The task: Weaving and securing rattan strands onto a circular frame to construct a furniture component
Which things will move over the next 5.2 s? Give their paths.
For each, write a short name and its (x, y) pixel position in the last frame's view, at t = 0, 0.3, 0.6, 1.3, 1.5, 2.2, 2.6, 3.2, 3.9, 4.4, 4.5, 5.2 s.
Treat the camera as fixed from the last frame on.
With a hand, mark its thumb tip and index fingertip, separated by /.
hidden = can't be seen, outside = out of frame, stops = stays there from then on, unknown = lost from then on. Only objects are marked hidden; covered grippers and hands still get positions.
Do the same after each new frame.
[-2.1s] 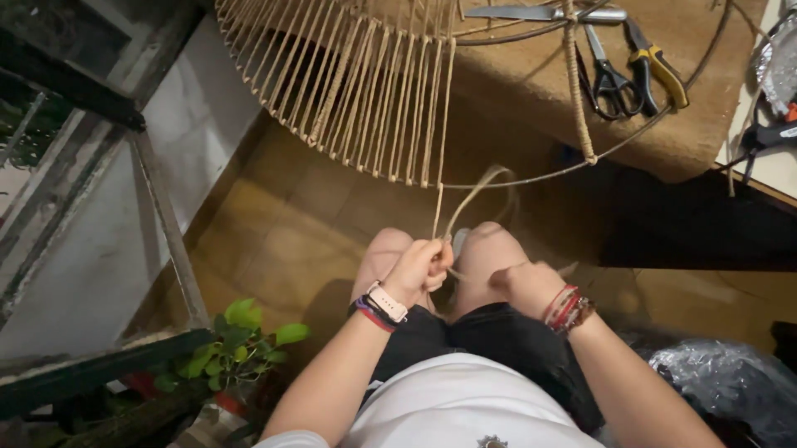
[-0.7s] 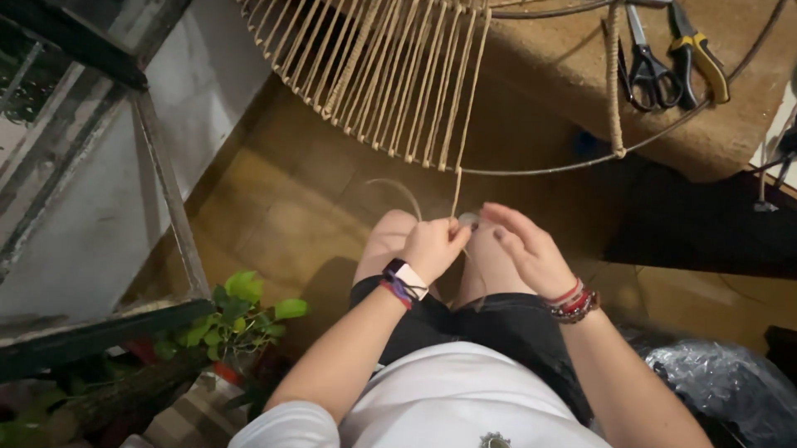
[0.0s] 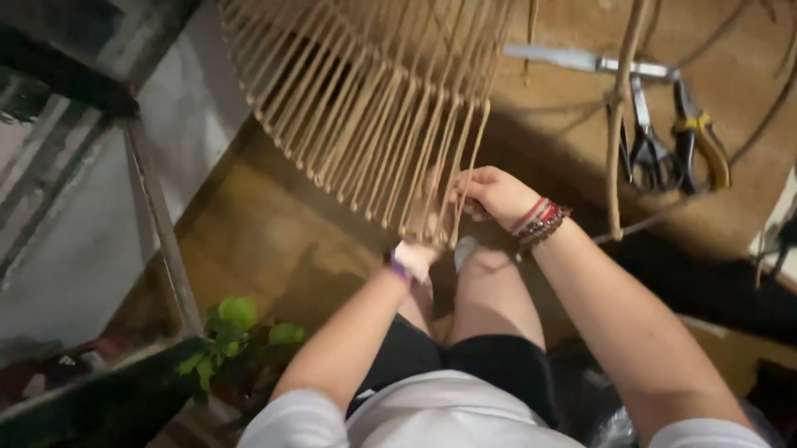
loose tan rattan strand: (457, 199) (503, 76) (515, 43) (506, 184) (545, 177) (492, 217) (495, 193) (541, 189) (508, 219) (501, 89) (492, 82) outside
left hand: (439, 204)/(454, 195) (482, 164)/(492, 151) (507, 44)/(495, 52) (484, 191)/(495, 187) (490, 213)/(489, 215) (511, 206)/(512, 210) (491, 198)/(509, 202) (496, 220)/(475, 209) (457, 211)/(471, 141) (515, 162)/(486, 117) (526, 156)/(501, 125) outside
right hand: (455, 179)/(450, 191) (523, 39)/(508, 60) (529, 42)/(510, 54) (552, 226)/(545, 233) (523, 264)/(512, 255) (522, 284)/(524, 285) (534, 289)/(533, 301) (581, 216)/(541, 180) (536, 253)/(529, 243) (508, 78)/(511, 86) (476, 80)/(485, 84) outside

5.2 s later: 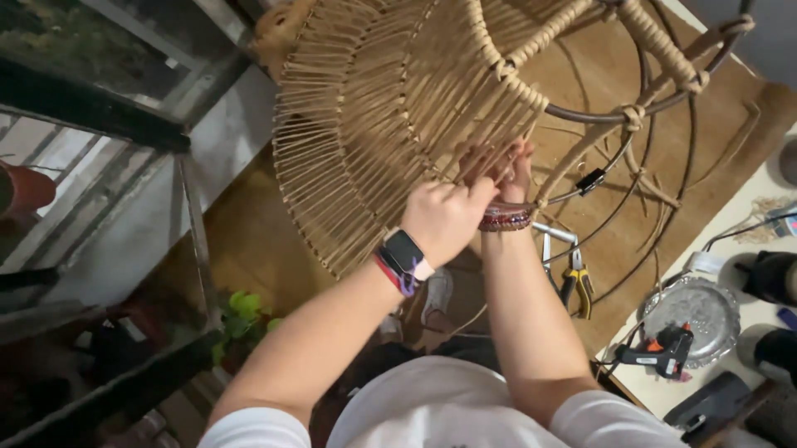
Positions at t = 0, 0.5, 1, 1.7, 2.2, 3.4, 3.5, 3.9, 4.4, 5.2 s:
loose tan rattan strand: (501, 174) (465, 302) (425, 351) (415, 374) (441, 367) (467, 246) (479, 215) (478, 211) (620, 111) (553, 194)
left hand: (497, 197)/(482, 192) (450, 324)/(443, 322) (435, 325)/(439, 325) (422, 352)/(440, 344) (419, 342)/(434, 341) (460, 278)/(457, 238) (489, 254)/(475, 214) (521, 275)/(506, 256) (618, 106)/(587, 117) (470, 277)/(472, 277)
right hand: (518, 147)/(496, 140) (548, 273)/(495, 252) (449, 387)/(453, 381) (434, 402)/(425, 386) (448, 394)/(447, 381) (503, 210)/(489, 200) (494, 197)/(490, 198) (497, 178)/(498, 182) (560, 143)/(545, 154) (648, 146)/(586, 156)

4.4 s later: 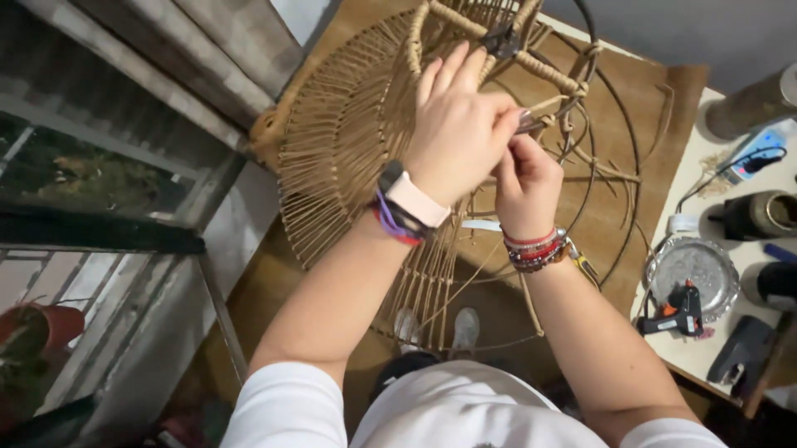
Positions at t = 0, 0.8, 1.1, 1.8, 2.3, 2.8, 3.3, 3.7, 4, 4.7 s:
loose tan rattan strand: (529, 115) (512, 184) (462, 273) (481, 296) (458, 194) (466, 300) (474, 293) (546, 319) (542, 305) (483, 244)
left hand: (523, 112)/(510, 124) (474, 269)/(477, 270) (454, 271)/(454, 258) (469, 300)/(458, 280) (462, 275)/(450, 283) (455, 274)/(472, 273) (440, 283)/(446, 251) (469, 256)/(489, 200) (501, 196)/(495, 149) (452, 259)/(474, 233)
right hand: (501, 145)/(494, 156) (556, 131)/(522, 149) (478, 315)/(482, 317) (504, 315)/(486, 286) (549, 295)/(513, 233) (488, 322)/(495, 325) (503, 303)/(505, 307) (547, 202)/(534, 195) (515, 136)/(495, 169) (487, 260)/(474, 266)

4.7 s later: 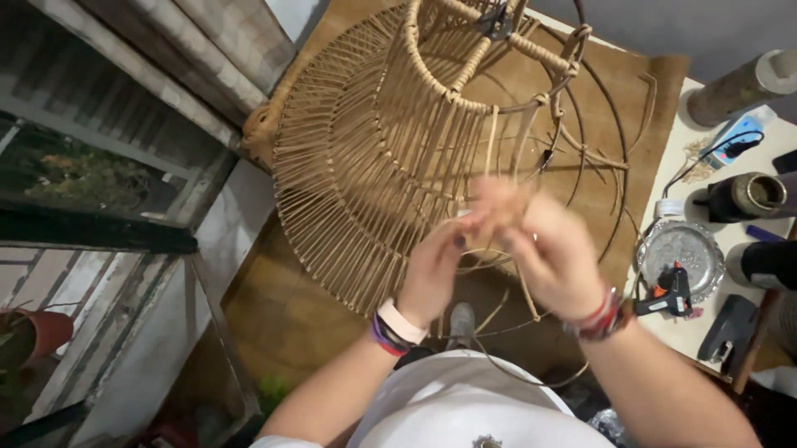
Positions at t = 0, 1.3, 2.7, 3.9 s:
loose tan rattan strand: (488, 218) (496, 252) (513, 194) (480, 263)
left hand: (457, 237)/(478, 210) (468, 259)/(459, 279) (464, 238)/(447, 241) (467, 214)/(474, 242)
right hand: (495, 228)/(481, 236) (500, 296)/(498, 287) (519, 213)/(496, 216) (503, 310)/(505, 312)

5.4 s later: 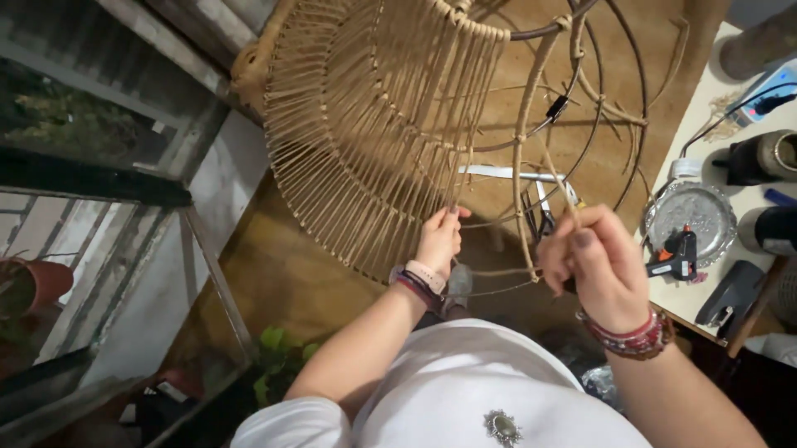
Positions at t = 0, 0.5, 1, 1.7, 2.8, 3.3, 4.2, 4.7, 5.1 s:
loose tan rattan strand: (511, 271) (487, 277) (479, 250) (472, 294) (455, 210) (460, 218) (496, 300) (494, 304) (484, 296)
left hand: (457, 208)/(470, 216) (464, 252)/(451, 264) (465, 263)/(470, 268) (457, 271)/(454, 282) (449, 240)/(453, 240) (453, 240)/(458, 233) (449, 257)/(460, 258) (466, 306)/(447, 312) (464, 308)/(453, 310)
right hand: (564, 236)/(540, 229) (518, 240)/(497, 242) (511, 282)/(500, 280) (513, 261)/(503, 222) (497, 178)/(486, 161) (476, 226)/(469, 223) (544, 261)/(534, 266) (507, 263)/(487, 254) (493, 295)/(478, 281)

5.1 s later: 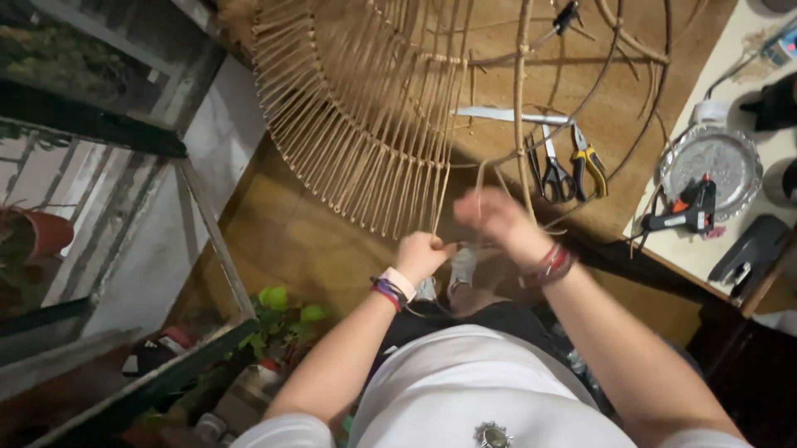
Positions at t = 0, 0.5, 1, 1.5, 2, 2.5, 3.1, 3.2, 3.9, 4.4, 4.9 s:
loose tan rattan strand: (476, 230) (479, 234) (466, 217) (435, 242) (446, 252) (436, 238) (460, 323) (444, 284) (463, 272) (455, 268) (487, 292)
left hand: (456, 246)/(445, 251) (457, 245)/(450, 258) (433, 254)/(445, 253) (430, 252)/(439, 252) (433, 252)/(438, 241) (438, 219)/(448, 209) (437, 267)/(449, 270) (439, 269)/(452, 274) (447, 284)/(441, 293) (446, 286)/(433, 288) (437, 277)/(440, 276)
right hand: (483, 222)/(469, 209) (480, 244)/(468, 223) (467, 242)/(458, 230) (472, 234)/(462, 237) (468, 254)/(459, 254) (437, 238)/(435, 237) (482, 328)/(475, 323) (468, 323)/(468, 325) (466, 288)/(459, 271) (463, 309)/(453, 291) (462, 307)/(447, 292)

